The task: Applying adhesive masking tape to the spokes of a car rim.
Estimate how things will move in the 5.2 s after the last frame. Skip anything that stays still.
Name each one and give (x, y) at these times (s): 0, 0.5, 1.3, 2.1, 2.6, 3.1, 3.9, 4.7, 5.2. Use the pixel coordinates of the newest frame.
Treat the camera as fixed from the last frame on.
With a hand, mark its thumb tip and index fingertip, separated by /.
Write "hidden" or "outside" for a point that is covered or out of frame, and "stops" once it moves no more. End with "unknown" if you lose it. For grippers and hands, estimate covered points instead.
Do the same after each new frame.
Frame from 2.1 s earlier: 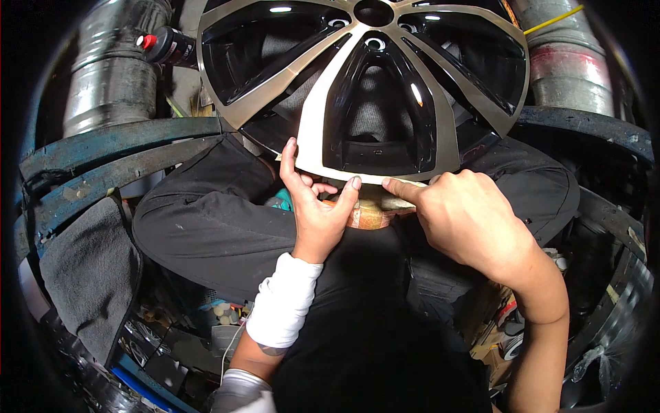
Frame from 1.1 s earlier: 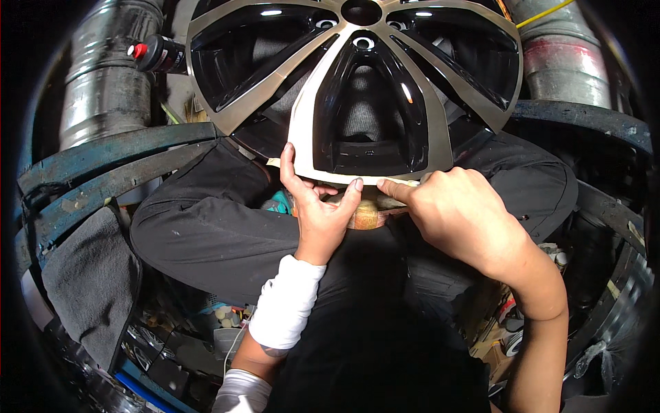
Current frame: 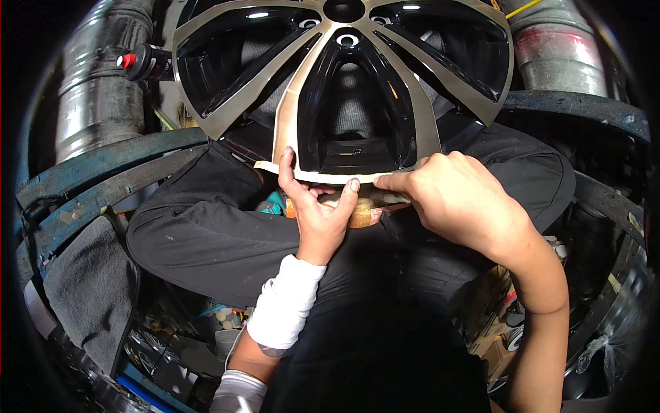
left hand: (353, 185)/(287, 150) (354, 185)/(288, 150) (353, 184)/(283, 149) (359, 184)/(291, 149) (350, 187)/(270, 154) (363, 183)/(280, 146) (363, 184)/(288, 145) (372, 182)/(300, 145) (382, 180)/(298, 144)
right hand: (413, 192)/(392, 181) (414, 194)/(394, 183) (418, 197)/(385, 181) (413, 196)/(394, 185) (411, 187)/(401, 179) (430, 192)/(421, 185) (430, 194)/(431, 191) (427, 196)/(429, 187) (436, 206)/(433, 193)

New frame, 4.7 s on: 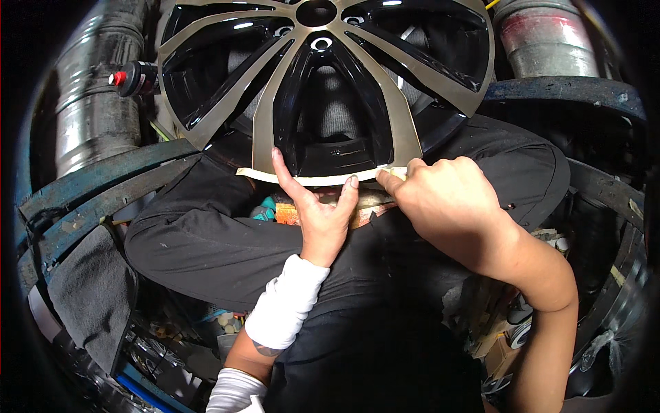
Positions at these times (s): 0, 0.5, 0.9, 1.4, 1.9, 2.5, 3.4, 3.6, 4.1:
left hand: (354, 183)/(282, 150) (364, 180)/(280, 149) (360, 180)/(283, 147) (361, 180)/(290, 142) (363, 179)/(309, 137) (375, 174)/(318, 135) (375, 176)/(346, 140) (376, 176)/(348, 141) (379, 174)/(352, 139)
right hand: (408, 194)/(410, 184) (418, 203)/(414, 190) (434, 199)/(420, 180) (438, 184)/(418, 169) (434, 180)/(418, 171) (434, 180)/(415, 168) (452, 170)/(444, 160) stops

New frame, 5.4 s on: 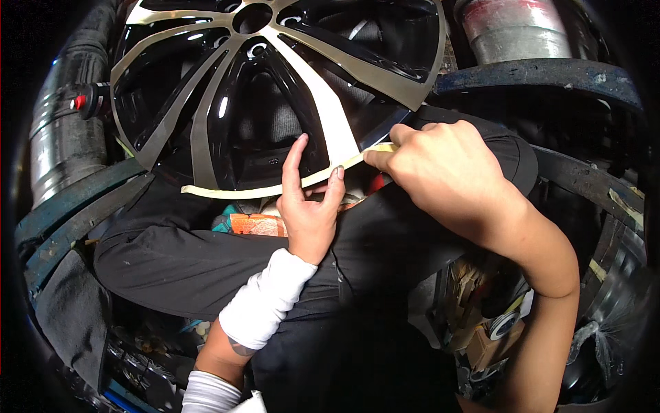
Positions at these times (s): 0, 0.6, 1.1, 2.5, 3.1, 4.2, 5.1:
left hand: (340, 172)/(303, 136) (340, 171)/(293, 131) (339, 170)/(312, 130) (353, 165)/(320, 122) (349, 165)/(317, 122) (350, 165)/(332, 122) (358, 164)/(346, 123)
right hand: (406, 167)/(410, 166) (409, 168)/(412, 168) (409, 168)/(411, 167) (395, 171)/(410, 169) (391, 173)/(409, 170) (403, 169)/(404, 164) (392, 165)/(403, 166)

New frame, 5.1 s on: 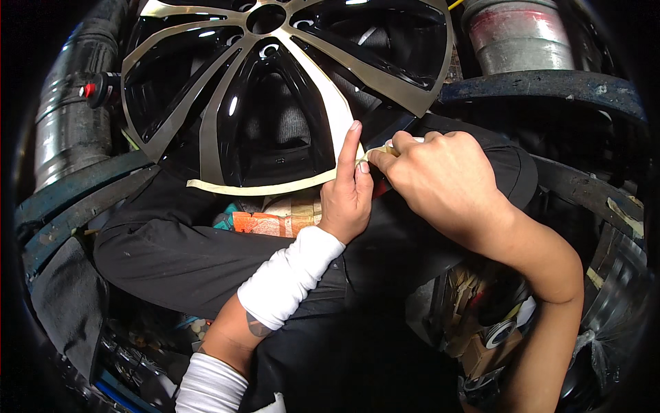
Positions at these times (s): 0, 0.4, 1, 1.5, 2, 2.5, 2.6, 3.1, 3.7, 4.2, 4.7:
roll of masking tape: (412, 141) (414, 140) (414, 138) (416, 134) (458, 8) (368, 221) (357, 217) (303, 221) (345, 206) (383, 192) hidden
left hand: (361, 167)/(350, 126) (359, 167)/(348, 125) (358, 163)/(341, 122) (371, 160)/(344, 120) (368, 180)/(356, 144) (329, 185)/(337, 190) (316, 188)/(322, 185) (221, 193)/(226, 193) (244, 201)/(252, 210) (350, 176)/(361, 187) (200, 191)/(207, 195)
right hand: (394, 169)/(405, 171) (397, 167)/(404, 166) (403, 168)/(408, 166) (405, 168)/(418, 164) (460, 65)/(415, 5) (353, 222)/(351, 213) (344, 216)/(342, 208) (298, 218)/(297, 216) (269, 194)/(270, 201) (396, 160)/(380, 173) (284, 191)/(279, 205)

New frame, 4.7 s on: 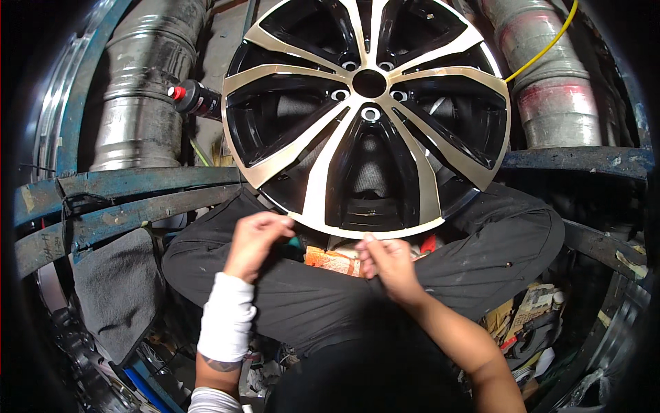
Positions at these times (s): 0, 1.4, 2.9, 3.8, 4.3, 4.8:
roll of masking tape: hidden hidden (538, 161) (544, 340) stops
left hand: (288, 221)/(291, 226) (221, 189)/(235, 191) (319, 200)/(322, 185) (365, 282)/(365, 286) (361, 290)/(351, 293) (441, 361)/(437, 339)
right hand: (364, 235)/(355, 247) (314, 229)/(313, 236) (516, 185)/(549, 151) (517, 312)/(524, 306) (428, 236)/(430, 235) (419, 229)/(421, 227)

